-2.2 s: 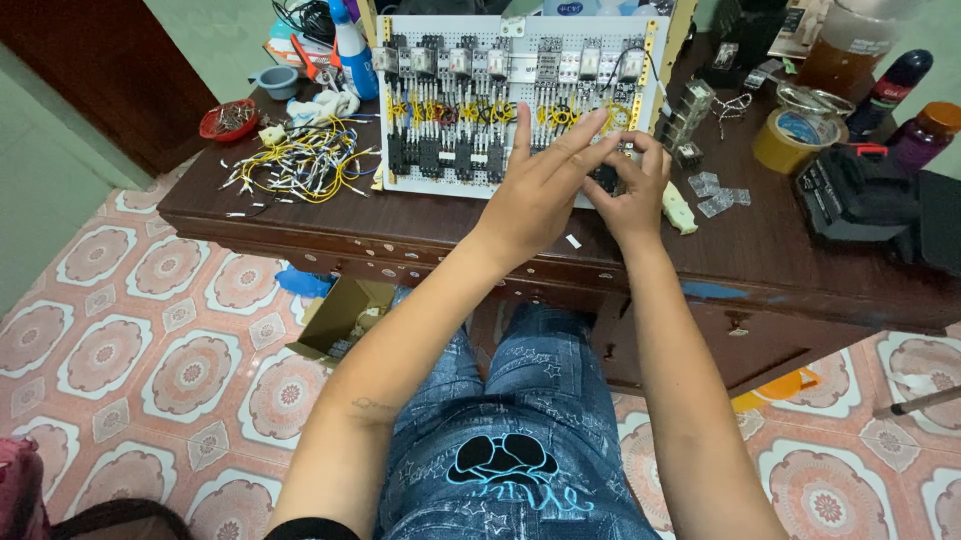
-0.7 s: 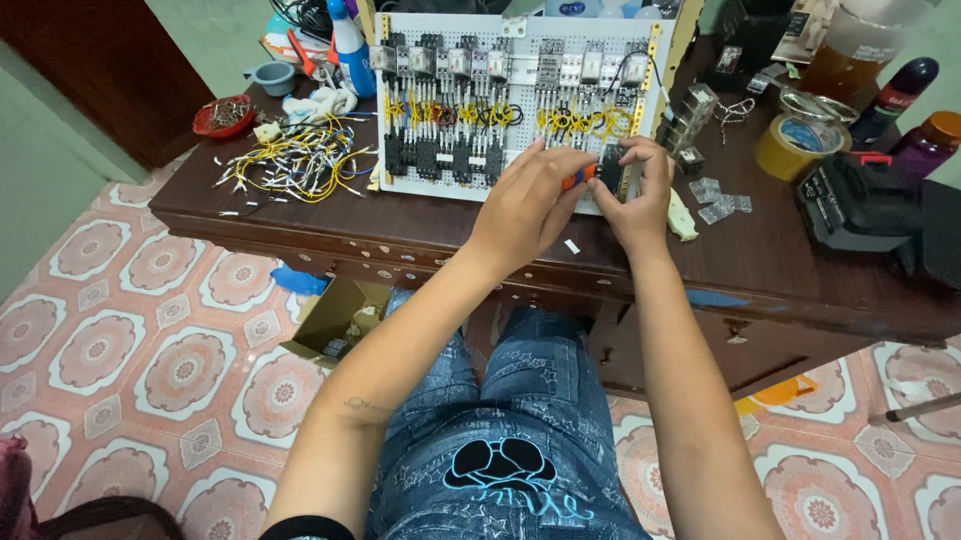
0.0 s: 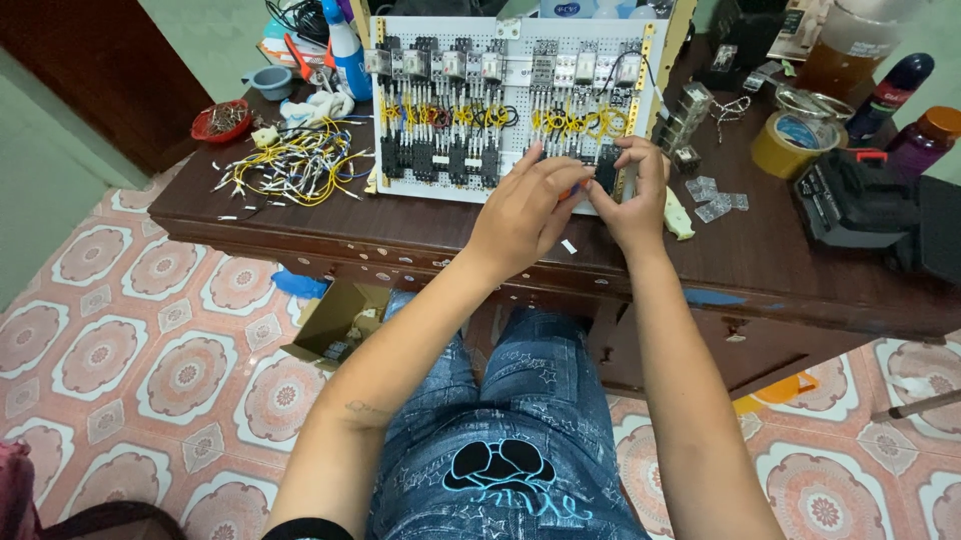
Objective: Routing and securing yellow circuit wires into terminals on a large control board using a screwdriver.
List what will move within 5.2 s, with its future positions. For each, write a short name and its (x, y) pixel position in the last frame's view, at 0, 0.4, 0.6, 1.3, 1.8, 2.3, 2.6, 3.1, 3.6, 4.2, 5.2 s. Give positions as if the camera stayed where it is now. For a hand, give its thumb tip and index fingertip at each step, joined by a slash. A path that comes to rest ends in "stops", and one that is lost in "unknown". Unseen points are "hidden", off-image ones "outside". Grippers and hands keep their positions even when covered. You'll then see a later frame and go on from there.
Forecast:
orange and blue screwdriver: (571, 191) (577, 188) (580, 187) (591, 182) (593, 184) hidden hidden hidden hidden hidden hidden
left hand: (583, 193)/(591, 167) (589, 195)/(597, 170) (591, 196)/(602, 171) (594, 206)/(605, 184) (592, 206)/(605, 188) (605, 183)/(599, 170) (609, 167)/(598, 156) (604, 171)/(634, 158) (612, 161)/(617, 115) (602, 163)/(629, 100) (614, 172)/(634, 150)
right hand: (588, 178)/(619, 169) (591, 175)/(619, 170) (594, 171)/(619, 171) (590, 174)/(621, 170) (592, 176)/(620, 169) (592, 178)/(618, 169) (589, 172)/(620, 172) (586, 173)/(618, 155) (585, 171)/(620, 172) (595, 168)/(620, 172) (591, 177)/(619, 149)

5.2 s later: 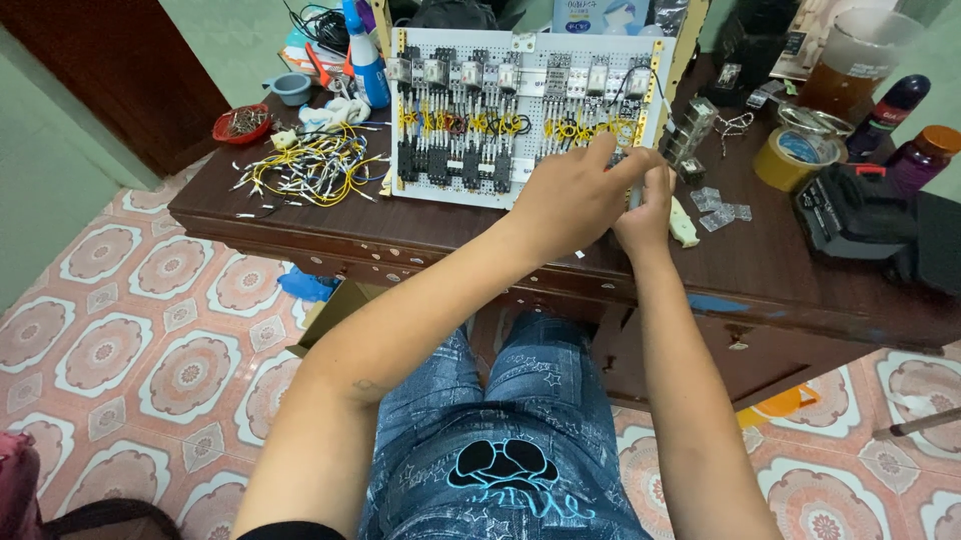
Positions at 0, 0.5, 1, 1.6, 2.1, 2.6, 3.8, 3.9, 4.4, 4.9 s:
orange and blue screwdriver: hidden hidden (514, 257) (465, 342) (474, 346) (472, 345) (478, 348) stops
yellow circuit wire: (623, 125) (623, 125) (623, 125) (623, 125) (623, 125) (623, 125) (622, 131) (620, 129) (620, 123) (616, 81)
left hand: (621, 178)/(641, 157) (623, 159)/(596, 163) (499, 244)/(493, 247) (437, 339)/(452, 338) (445, 344)/(460, 343) (444, 345)/(459, 345) (450, 348)/(463, 347) (451, 348)/(464, 348) (452, 351)/(464, 355) (452, 353)/(466, 356)
right hand: (598, 185)/(625, 159) (596, 180)/(619, 172) (598, 186)/(624, 164) (590, 180)/(609, 148) (596, 171)/(621, 141) (598, 157)/(629, 128) (620, 152)/(626, 145) (615, 153)/(612, 145) (631, 142)/(644, 152) (634, 57)/(638, 64)

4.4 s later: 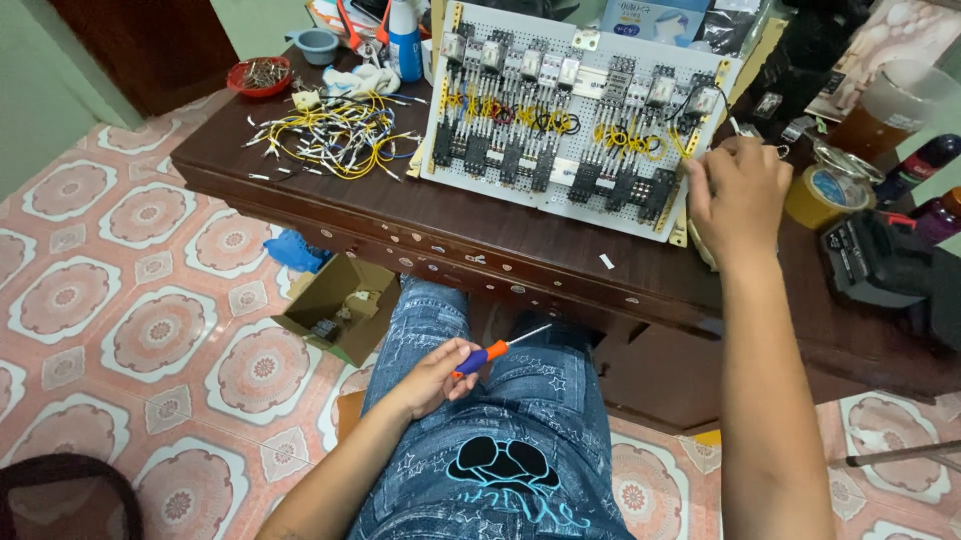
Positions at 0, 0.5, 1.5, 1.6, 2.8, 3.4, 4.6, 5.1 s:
orange and blue screwdriver: (494, 351) (496, 352) (498, 352) (498, 353) (483, 323) (606, 286) (681, 194) (696, 188)
yellow circuit wire: (685, 141) (694, 98) (699, 86) stops
left hand: (468, 350)/(479, 354) (468, 351)/(481, 356) (470, 350)/(481, 348) (471, 349)/(482, 348) (455, 339)/(463, 325) (483, 322)/(494, 300) (471, 322)/(484, 312) (478, 325)/(490, 316)
right hand: (691, 162)/(700, 174) (714, 76)/(714, 83) (694, 136)/(706, 114) (699, 138)/(714, 112) (555, 274)/(550, 259) (621, 298)/(619, 267) (680, 199)/(707, 186) (682, 179)/(734, 174)

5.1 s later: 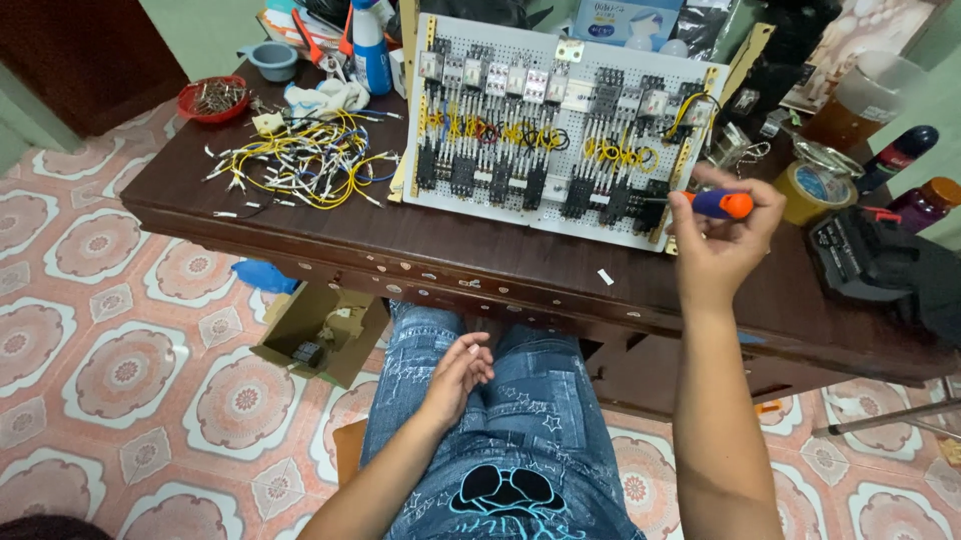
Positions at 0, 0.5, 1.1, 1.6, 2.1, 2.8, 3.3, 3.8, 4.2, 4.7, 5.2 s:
orange and blue screwdriver: (695, 201) (689, 199) (689, 201) (682, 216) (683, 219) (686, 215) (687, 211) (680, 217) (675, 230) (664, 229) (645, 211)
left hand: (474, 347)/(484, 335) (502, 362)/(512, 354) (490, 362)/(500, 352) (488, 362)/(495, 348) (492, 366)/(500, 353) (517, 373)/(523, 362) (503, 384)/(508, 371) (618, 295)/(631, 254) (692, 244)/(713, 220) (678, 242)/(692, 209) (660, 223)/(667, 190)
right hand: (680, 192)/(734, 186) (695, 207)/(738, 187) (713, 208)/(735, 180) (686, 223)/(717, 204) (697, 233)/(740, 224) (696, 234)/(713, 208) (703, 235)/(735, 185) (664, 232)/(720, 216) (668, 216)/(688, 207) (651, 225)/(664, 186) (640, 225)/(663, 183)

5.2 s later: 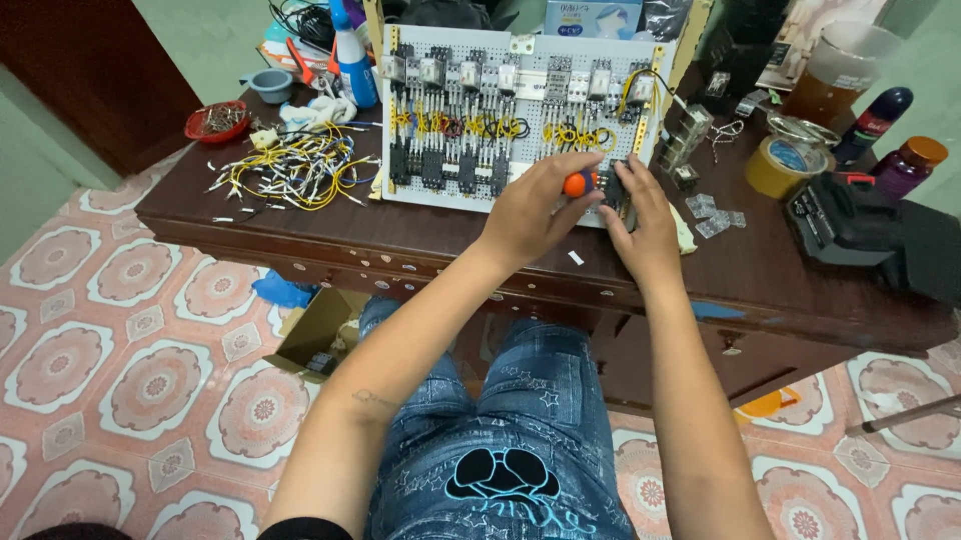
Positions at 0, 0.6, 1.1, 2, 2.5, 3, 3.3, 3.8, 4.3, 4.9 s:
orange and blue screwdriver: (583, 183) (594, 184) (606, 184) (590, 188) (590, 189) (602, 198) (597, 198) (606, 194) (597, 199) (577, 172)
left hand: (599, 194)/(598, 160) (607, 194)/(610, 160) (614, 193)/(616, 164) (604, 194)/(604, 170) (599, 193)/(604, 170) (608, 196)/(620, 175) (599, 201)/(608, 177) (609, 198)/(620, 174) (601, 200)/(618, 180) (581, 180)/(589, 152)

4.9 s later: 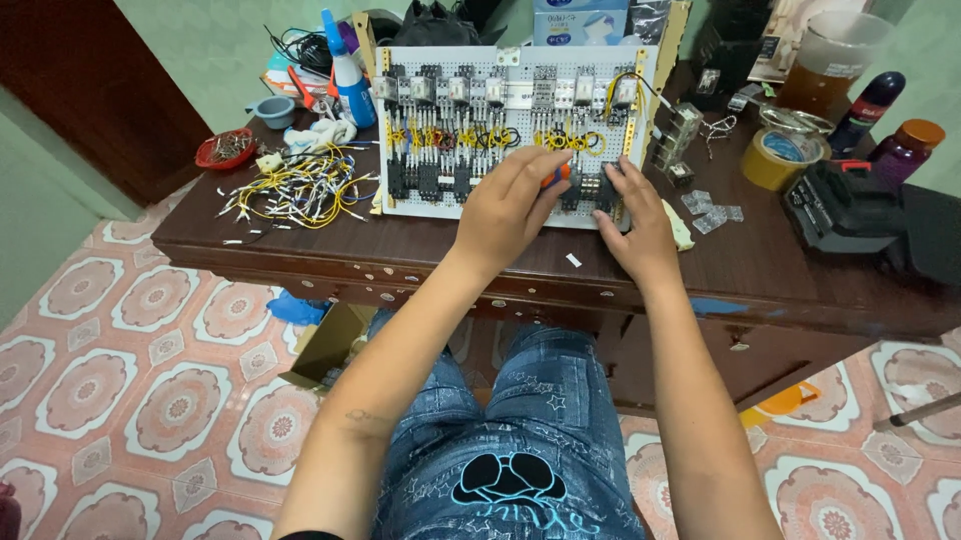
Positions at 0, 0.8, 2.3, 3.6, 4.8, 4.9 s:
orange and blue screwdriver: (560, 174) (562, 181) hidden hidden (503, 236) (491, 229)
left hand: (565, 181)/(570, 154) (562, 188)/(566, 165) (582, 171)/(577, 170) (588, 195)/(580, 173) (475, 193)/(482, 196) (461, 199)/(468, 201)

